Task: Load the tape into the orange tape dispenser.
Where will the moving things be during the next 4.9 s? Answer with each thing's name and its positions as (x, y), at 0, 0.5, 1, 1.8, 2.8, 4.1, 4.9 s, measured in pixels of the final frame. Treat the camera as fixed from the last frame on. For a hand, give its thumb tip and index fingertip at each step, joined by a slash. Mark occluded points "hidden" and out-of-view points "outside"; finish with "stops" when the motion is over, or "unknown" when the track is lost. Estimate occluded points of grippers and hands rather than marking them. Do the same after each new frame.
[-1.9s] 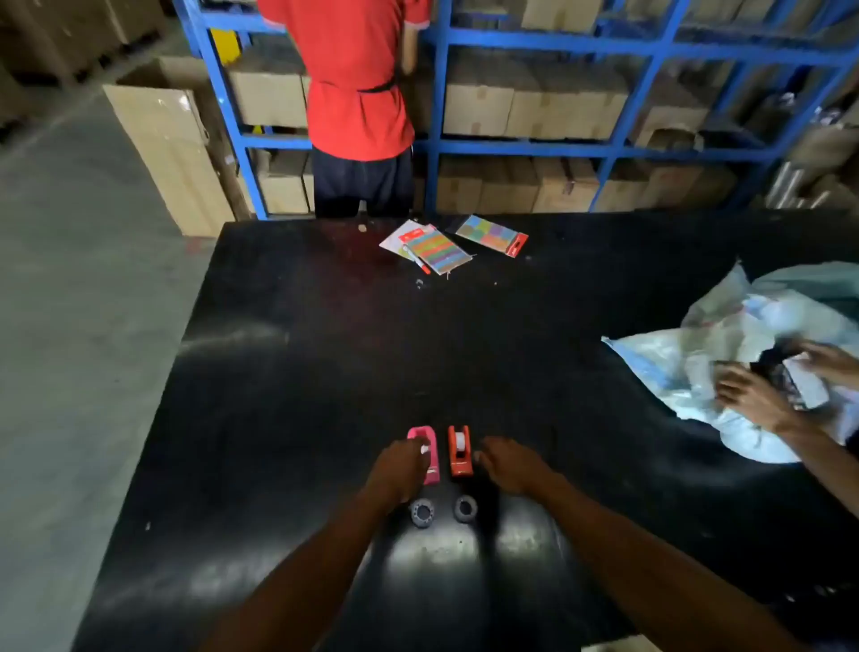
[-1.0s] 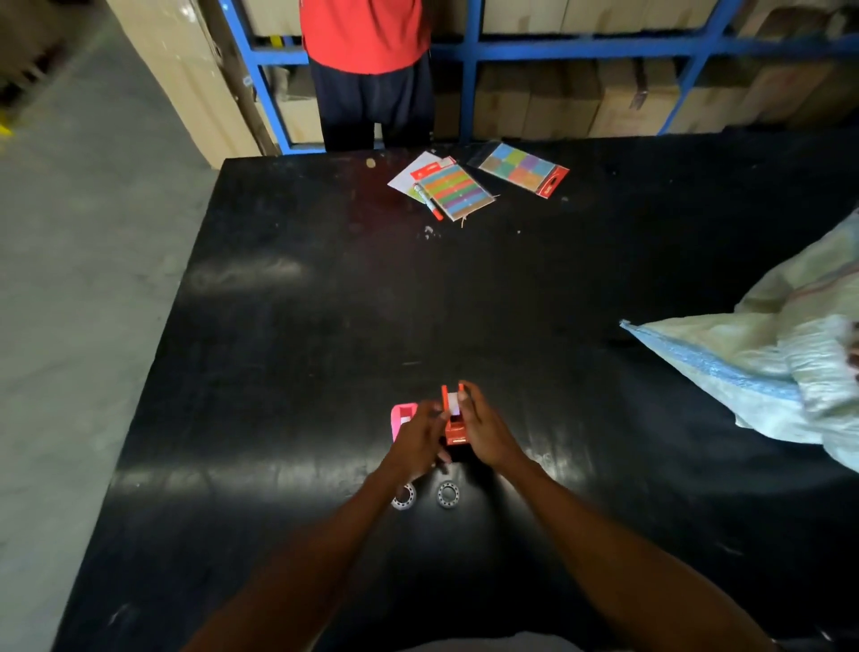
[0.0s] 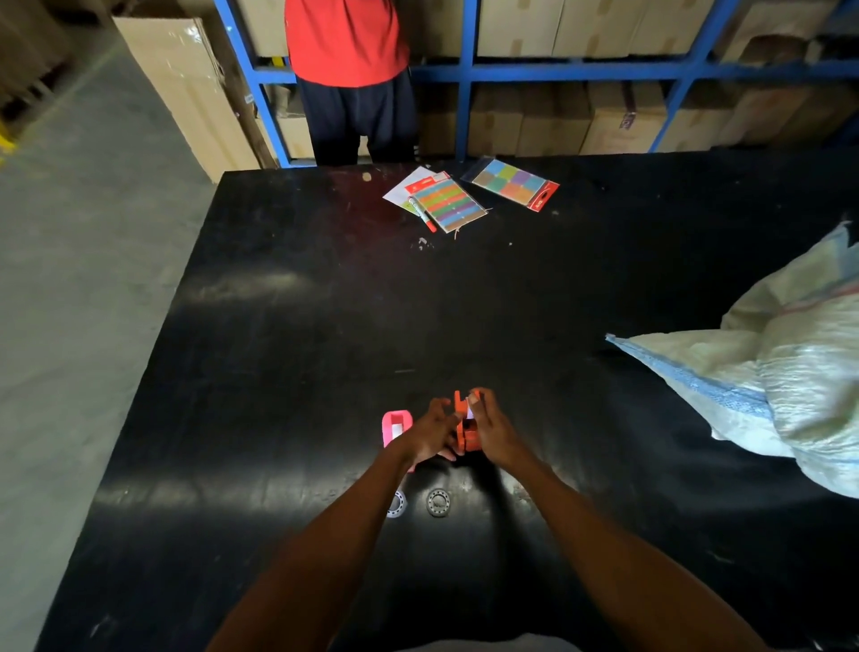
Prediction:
orange tape dispenser body: (470, 425) (481, 420) (489, 425) (520, 432) (482, 472) (465, 462) (496, 435)
orange dispenser side cover: (459, 421) (449, 413) (457, 449) (439, 468) (439, 468) (439, 468) (466, 415)
clear tape roll: (438, 503) (438, 503) (438, 503) (438, 503) (440, 503) (460, 441) (494, 421)
empty white tape core: (468, 410) (477, 401) (486, 409) (480, 441) hidden (485, 489) (485, 489)
left hand: (463, 411)/(454, 410) (456, 444)/(445, 411) (453, 419)/(443, 390) (482, 451)/(476, 434) (442, 530)/(441, 485) (465, 434)/(462, 440) (471, 426)/(461, 417)
right hand: (471, 395)/(468, 400) (482, 386)/(471, 389) (494, 398)/(478, 392) (525, 407)/(515, 398) (484, 443)/(473, 437) (464, 427)/(448, 423) (503, 409)/(489, 405)

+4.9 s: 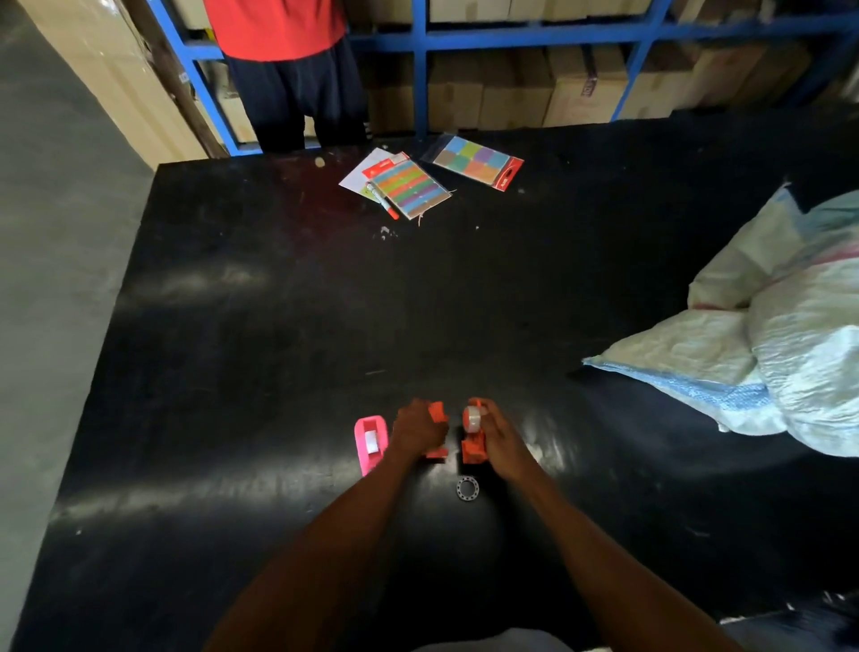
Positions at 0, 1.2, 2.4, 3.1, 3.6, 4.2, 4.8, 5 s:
orange tape dispenser body: (474, 436) (445, 425) (412, 412) (397, 408) (398, 389) (399, 393) (432, 427) (432, 440)
orange dispenser side cover: (438, 429) (430, 448) (393, 427) (377, 419) (381, 403) (382, 402) (420, 432) (421, 442)
clear tape roll: (471, 419) (442, 398) (410, 392) (394, 389) (398, 373) (399, 376) (432, 410) (431, 426)
left hand: (448, 426)/(437, 417) (438, 412)/(435, 387) (397, 375)/(426, 382) (381, 371)/(411, 382) (380, 365)/(410, 383) (382, 368)/(410, 381) (415, 412)/(420, 416) (418, 436)/(425, 431)
right hand: (479, 408)/(464, 405) (455, 383)/(436, 383) (407, 402)/(401, 373) (403, 383)/(405, 384) (405, 426)/(408, 428) (436, 413)/(434, 415) (433, 419)/(433, 406) (429, 431)/(430, 429)

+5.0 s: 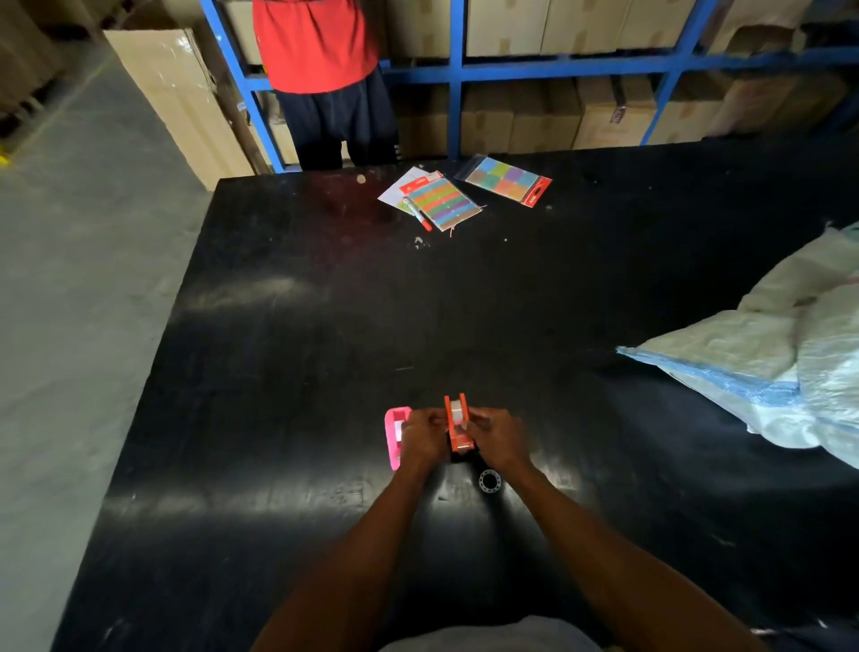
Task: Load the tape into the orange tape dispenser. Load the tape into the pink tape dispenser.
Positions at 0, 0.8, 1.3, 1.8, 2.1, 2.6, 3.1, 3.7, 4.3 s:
orange dispenser side cover: (450, 422) (449, 428) hidden hidden hidden hidden hidden (426, 434) (426, 434)
clear tape roll: (458, 414) (457, 422) hidden hidden hidden hidden hidden (442, 427) (442, 427)
empty white tape core: (399, 430) (399, 430) (399, 430) (399, 429) (400, 424) (384, 427) (382, 414) (413, 469) hidden
left hand: (445, 424)/(452, 420) (456, 441)/(460, 428) (384, 443)/(374, 409) (401, 468)/(397, 409) (404, 462)/(394, 407) (382, 430)/(388, 423) (377, 422)/(383, 415) (365, 436)/(368, 433) (358, 449)/(362, 441)
right hand: (456, 420)/(456, 419) (456, 439)/(457, 432) (425, 427)/(424, 423) (396, 439)/(399, 427) (400, 433)/(400, 421) (383, 431)/(391, 435) (373, 420)/(379, 413) (412, 478)/(415, 471) (379, 513)/(393, 481)

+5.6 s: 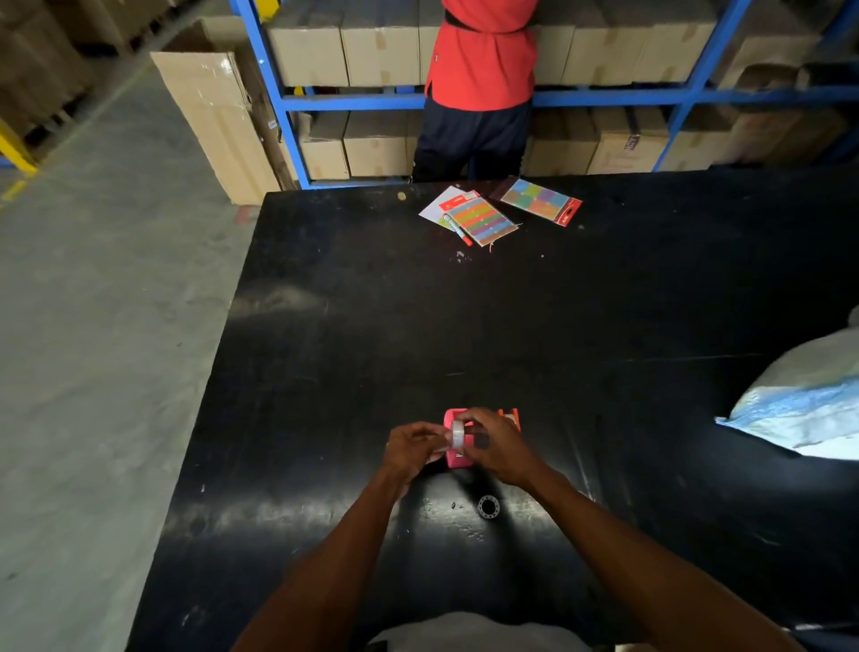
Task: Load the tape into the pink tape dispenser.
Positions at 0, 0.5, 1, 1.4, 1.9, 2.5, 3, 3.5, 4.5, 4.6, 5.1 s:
empty white tape core: (541, 482) (541, 482) (541, 482) (541, 482) (541, 482) (541, 482) (541, 482) (541, 482) (499, 495) (473, 478) (424, 437)
empty white tape core: (489, 507) (489, 507) (489, 507) (489, 507) (489, 507) (489, 507) (489, 507) (489, 507) (458, 497) (424, 479) (398, 439)
left hand: (452, 443)/(451, 436) (450, 443)/(450, 437) (443, 445)/(440, 429) (453, 442)/(449, 417) (455, 437)/(450, 415) (449, 440)/(448, 416) (451, 438)/(451, 415) (453, 437)/(449, 414) (465, 507)/(467, 491) (431, 486)/(429, 467) (401, 447)/(401, 431)
right hand: (453, 445)/(454, 423) (467, 445)/(461, 421) (466, 437)/(462, 416) (463, 428)/(461, 418) (458, 432)/(456, 413) (464, 435)/(464, 439) (466, 466)/(470, 467) (469, 473)/(463, 471) (506, 508)/(500, 489) (471, 479)/(471, 470) (433, 443)/(431, 437)

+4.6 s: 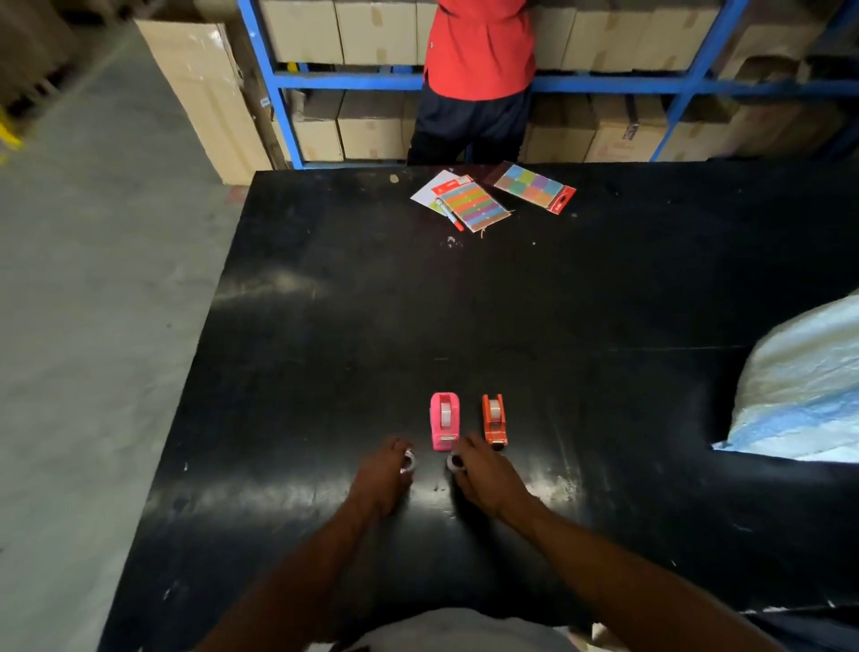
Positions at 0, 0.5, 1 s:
empty white tape core: (455, 461) (406, 418) (402, 415)
empty white tape core: (407, 461) (382, 421) (382, 422)
left hand: (413, 468)/(412, 450) (385, 430)/(385, 414) (383, 431)/(387, 405)
right hand: (452, 462)/(453, 453) (417, 426)/(415, 421) (414, 430)/(408, 408)

